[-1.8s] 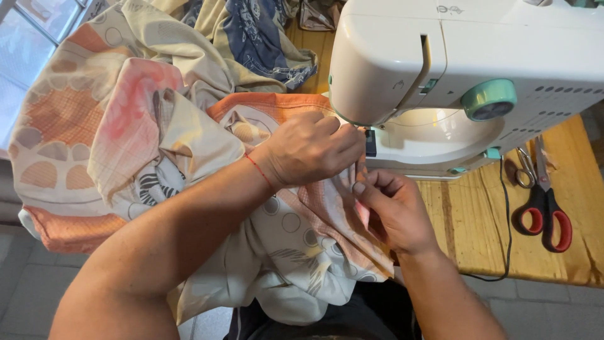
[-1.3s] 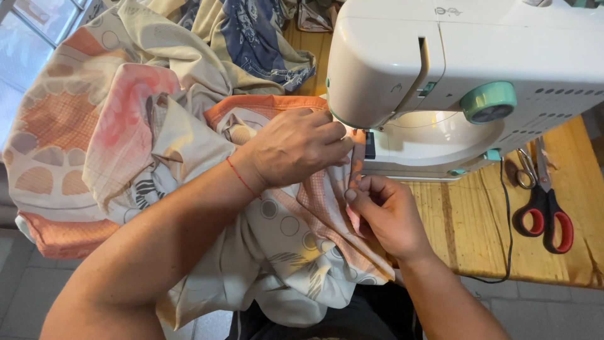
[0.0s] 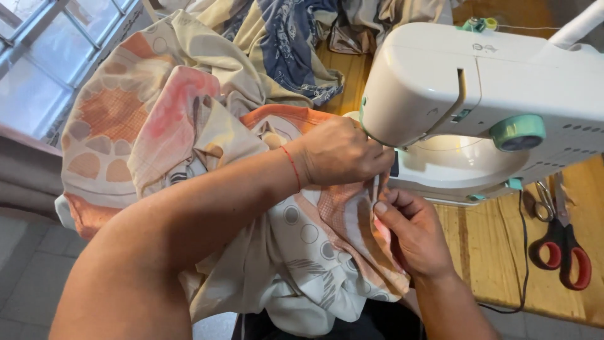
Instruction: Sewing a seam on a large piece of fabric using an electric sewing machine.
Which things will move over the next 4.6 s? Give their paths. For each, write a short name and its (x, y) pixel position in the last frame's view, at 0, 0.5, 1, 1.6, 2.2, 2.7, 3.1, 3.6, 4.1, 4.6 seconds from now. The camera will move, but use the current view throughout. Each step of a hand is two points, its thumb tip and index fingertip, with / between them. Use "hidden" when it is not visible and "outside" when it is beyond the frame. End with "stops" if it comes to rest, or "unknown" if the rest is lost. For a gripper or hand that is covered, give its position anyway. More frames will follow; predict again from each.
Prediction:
large cream and orange patterned fabric: (232, 162) (230, 159) (227, 158) (227, 158) (227, 159) (233, 155) (233, 156) (234, 154) (234, 154) (241, 151)
left hand: (380, 148)/(370, 158) (378, 146)/(368, 158) (361, 152)/(358, 156) (363, 183)/(380, 155) (353, 199)/(386, 157) (353, 201)/(392, 156) (351, 200)/(389, 156) (348, 200)/(385, 158) (347, 202)/(383, 157) (356, 202)/(376, 164)
right hand: (375, 204)/(376, 206) (370, 204)/(374, 211) (373, 207)/(374, 216) (377, 211)/(376, 222) (375, 210)/(377, 221) (447, 154)/(434, 153) (423, 157)/(417, 150) (437, 140)/(437, 135) (410, 175)/(401, 161) (394, 174)/(391, 167)

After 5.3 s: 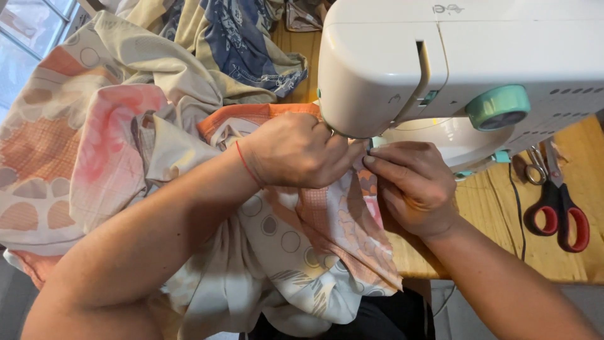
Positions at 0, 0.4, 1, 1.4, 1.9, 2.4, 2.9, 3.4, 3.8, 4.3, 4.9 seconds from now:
left hand: (353, 149)/(348, 143) (349, 152)/(347, 145) (341, 144)/(335, 145) (350, 146)/(357, 142) (353, 147)/(352, 147) (348, 147)/(344, 151) (338, 154)/(335, 153) (340, 179)/(339, 156) (337, 185)/(343, 155) (336, 160)/(337, 149) (323, 199)/(334, 153)
right hand: (378, 166)/(367, 161) (372, 164)/(368, 152) (369, 158)/(364, 151) (367, 157)/(370, 153) (363, 161)/(372, 156) (357, 166)/(356, 164) (355, 169)/(354, 171) (360, 172)/(358, 179) (366, 174)/(359, 173) (374, 172)/(360, 170) (366, 179)/(360, 171)

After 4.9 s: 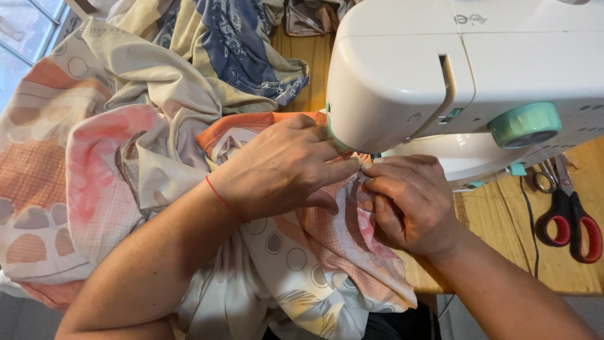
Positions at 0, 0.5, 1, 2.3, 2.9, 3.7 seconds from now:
large cream and orange patterned fabric: (186, 182) (185, 182) (186, 181) (194, 217) (191, 222) (198, 224)
left hand: (331, 215)/(343, 167) (326, 189)/(358, 156) (326, 208)/(363, 156) (370, 227)/(369, 210) (342, 217)/(338, 209) (360, 213)/(361, 212)
right hand: (378, 196)/(370, 186) (378, 192)/(371, 181) (379, 188)/(373, 179) (360, 261)/(377, 247) (344, 288)/(352, 277) (342, 295)/(349, 277)

